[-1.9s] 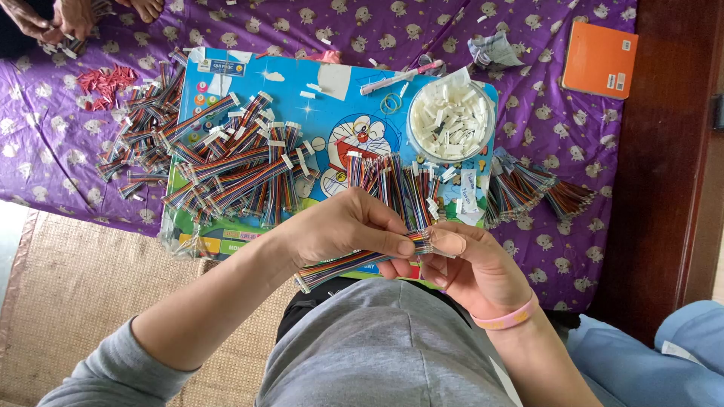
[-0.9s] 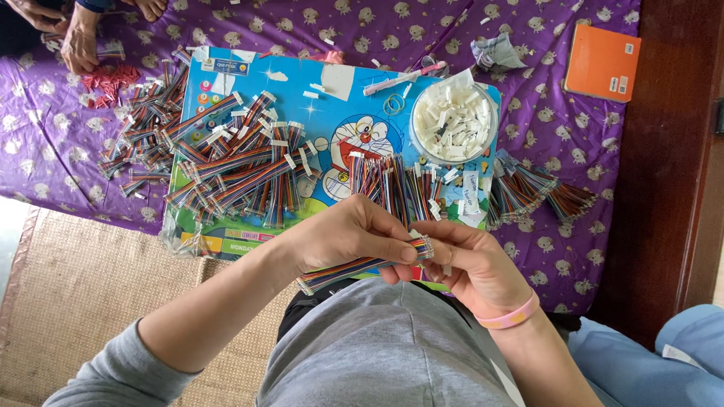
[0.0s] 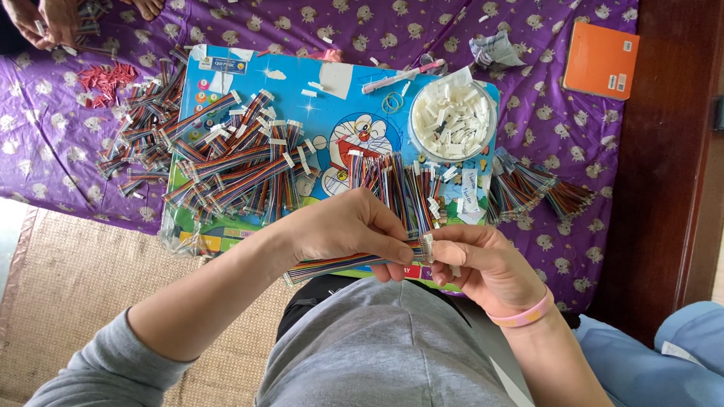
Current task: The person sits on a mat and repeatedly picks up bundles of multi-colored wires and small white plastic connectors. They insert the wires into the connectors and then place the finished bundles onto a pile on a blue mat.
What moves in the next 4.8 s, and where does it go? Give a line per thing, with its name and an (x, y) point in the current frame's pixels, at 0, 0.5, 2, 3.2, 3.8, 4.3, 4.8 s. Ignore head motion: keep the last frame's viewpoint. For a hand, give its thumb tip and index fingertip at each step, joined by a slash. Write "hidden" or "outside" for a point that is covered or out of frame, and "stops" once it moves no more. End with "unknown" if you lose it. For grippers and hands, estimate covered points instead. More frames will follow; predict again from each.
rainbow ribbon wire bundle: (355, 261) (354, 260) (347, 259) (346, 258) (358, 251) (362, 234) (312, 211)
small white plastic connector: (429, 245) (428, 245) (421, 248) (423, 240) (418, 244) (422, 222) (359, 194)
left hand: (410, 263)/(415, 262) (408, 257)/(410, 258) (404, 264)/(404, 267) (411, 252)/(407, 264) (408, 252)/(398, 271) (405, 232)/(399, 240) (290, 163)/(294, 170)
right hand: (441, 252)/(428, 239) (435, 250)/(425, 239) (428, 251)/(419, 242) (422, 249)/(421, 240) (416, 254)/(415, 244) (424, 231)/(422, 224) (455, 213)/(457, 218)

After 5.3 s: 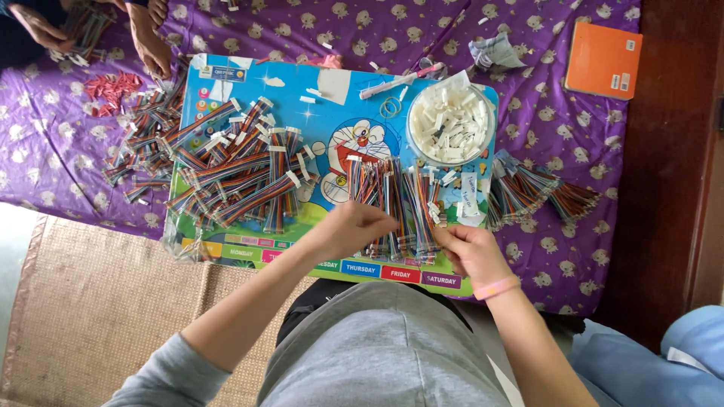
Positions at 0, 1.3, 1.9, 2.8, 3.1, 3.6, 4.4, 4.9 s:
rainbow ribbon wire bundle: (419, 215) (380, 187) (389, 252) (374, 231) (369, 252) (357, 258) (347, 252) (346, 248)
small white plastic connector: hidden hidden hidden (432, 222) (411, 224) (409, 238) (415, 236) (414, 234)
left hand: (392, 224)/(395, 229) (352, 123)/(367, 127) (421, 223)/(419, 230) (403, 203)/(410, 211) (405, 241)/(410, 248) (406, 259)/(410, 263) (394, 246)/(400, 250) (394, 244)/(398, 250)
right hand: (437, 232)/(433, 242) (415, 247)/(404, 247) (431, 189)/(412, 189) (442, 217)/(426, 181) (419, 230)/(410, 216) (421, 245)/(408, 236) (429, 238)/(416, 226) (424, 238)/(413, 225)

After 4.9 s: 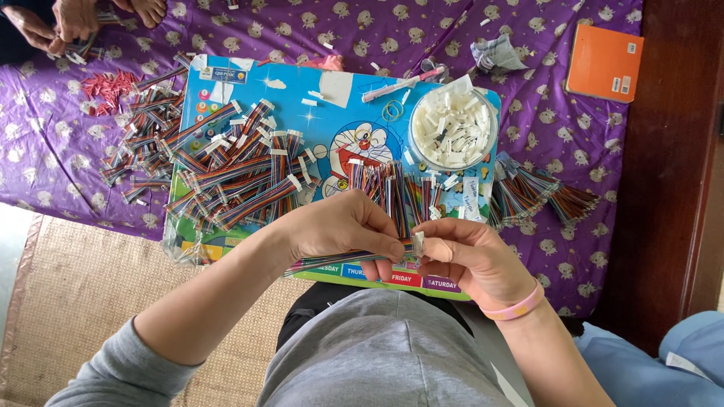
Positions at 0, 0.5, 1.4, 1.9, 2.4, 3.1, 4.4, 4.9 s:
rainbow ribbon wire bundle: (351, 257) (353, 257) (353, 249) (361, 235) (356, 237) (352, 226) (348, 239) (346, 239)
small white plastic connector: (419, 242) (419, 242) (413, 245) (423, 230) (420, 229) (423, 225) (410, 235) (411, 231)
left hand: (400, 255)/(404, 260) (401, 255)/(403, 261) (396, 256)/(401, 269) (405, 235)/(402, 252) (412, 239)/(400, 248) (411, 217)/(410, 224) (394, 239)/(383, 249) (391, 237)/(384, 242)
right hand: (429, 246)/(418, 233) (423, 248)/(417, 243) (412, 255)/(412, 248) (421, 238)/(421, 227) (423, 236)/(419, 227) (422, 230)/(420, 226) (413, 243)/(406, 233) (417, 236)/(411, 229)

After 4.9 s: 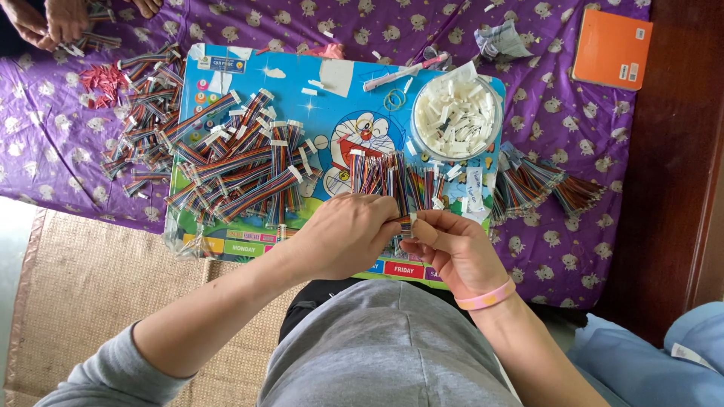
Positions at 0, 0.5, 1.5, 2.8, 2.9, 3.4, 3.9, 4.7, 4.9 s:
rainbow ribbon wire bundle with white connector: (356, 180) (356, 180) (356, 180) (356, 180) (356, 180) (356, 180) (356, 180) (361, 177) (338, 161)
left hand: (392, 227)/(385, 233) (400, 222)/(399, 221) (319, 194)/(319, 185) (324, 206)/(323, 202) (325, 206)/(324, 200) (324, 206)/(323, 205) (355, 224)/(344, 214) (368, 190)/(362, 190) (348, 169)/(346, 168)
right hand: (419, 226)/(413, 219) (426, 221)/(420, 219) (458, 220)/(455, 194) (432, 189)/(443, 180) (436, 187)/(444, 181) (435, 181)/(449, 189) (433, 181)/(448, 190) (431, 178)/(448, 188) (437, 170)/(453, 183)

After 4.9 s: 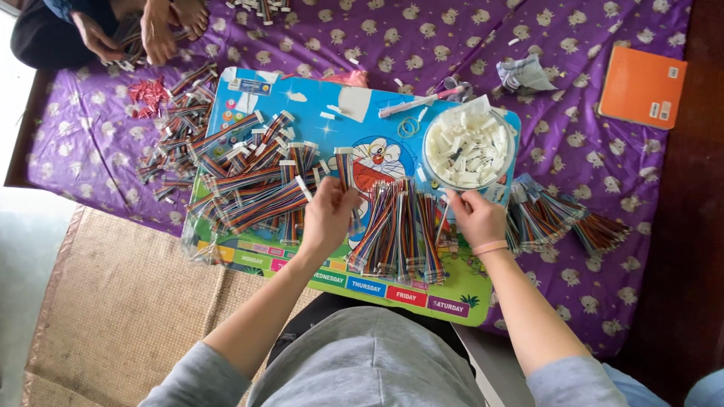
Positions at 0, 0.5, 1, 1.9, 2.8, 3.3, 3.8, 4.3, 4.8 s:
rainbow ribbon wire bundle with white connector: (346, 184) (274, 174) stops
rainbow ribbon wire bundle: hidden hidden (432, 224) (401, 234) (411, 205) (404, 222) (454, 187) (451, 192) (431, 183)
handful of small white connectors: hidden (476, 214) (502, 229) (484, 253) (473, 242) (476, 237) (440, 263) stops
left hand: (357, 192)/(355, 191) (372, 220)/(376, 208) (425, 284)/(447, 262) (385, 248)/(391, 240) (369, 226)/(378, 206) (373, 235)/(384, 218) (420, 232)/(430, 218) (408, 225)/(415, 214) (416, 245)/(415, 202)
right hand: (449, 198)/(464, 212) (469, 197)/(455, 200) (492, 218)/(489, 221) (474, 254)/(469, 246) (480, 254)/(477, 245) (479, 249)/(484, 249) (436, 238)/(418, 252) (434, 229)/(416, 231) (430, 231)/(417, 245)

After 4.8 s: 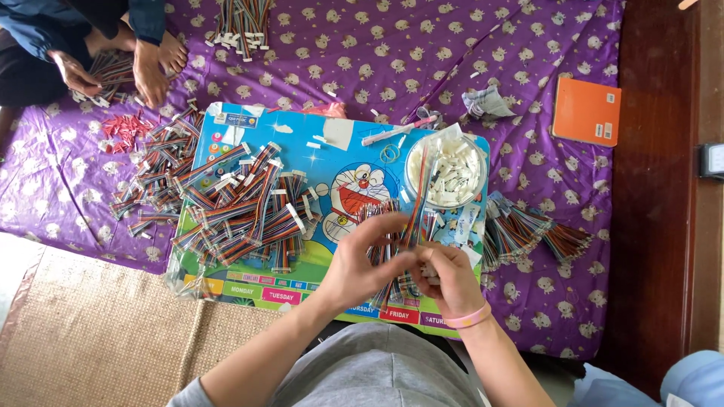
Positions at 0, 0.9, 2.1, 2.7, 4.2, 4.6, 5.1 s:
rainbow ribbon wire bundle: (420, 201) (381, 222) (389, 277) (385, 280) (383, 268) (364, 272) (364, 299)
left hand: (413, 259)/(409, 219) (384, 204)/(396, 212) (413, 246)/(411, 259) (418, 245)/(414, 262) (406, 239)/(409, 250) (396, 245)/(400, 255) (405, 287)/(404, 296)
right hand: (420, 247)/(409, 261) (402, 276)/(398, 285) (423, 229)/(411, 223) (416, 220)/(400, 231) (427, 216)/(403, 227) (424, 246)/(405, 228) (407, 269)/(397, 255)

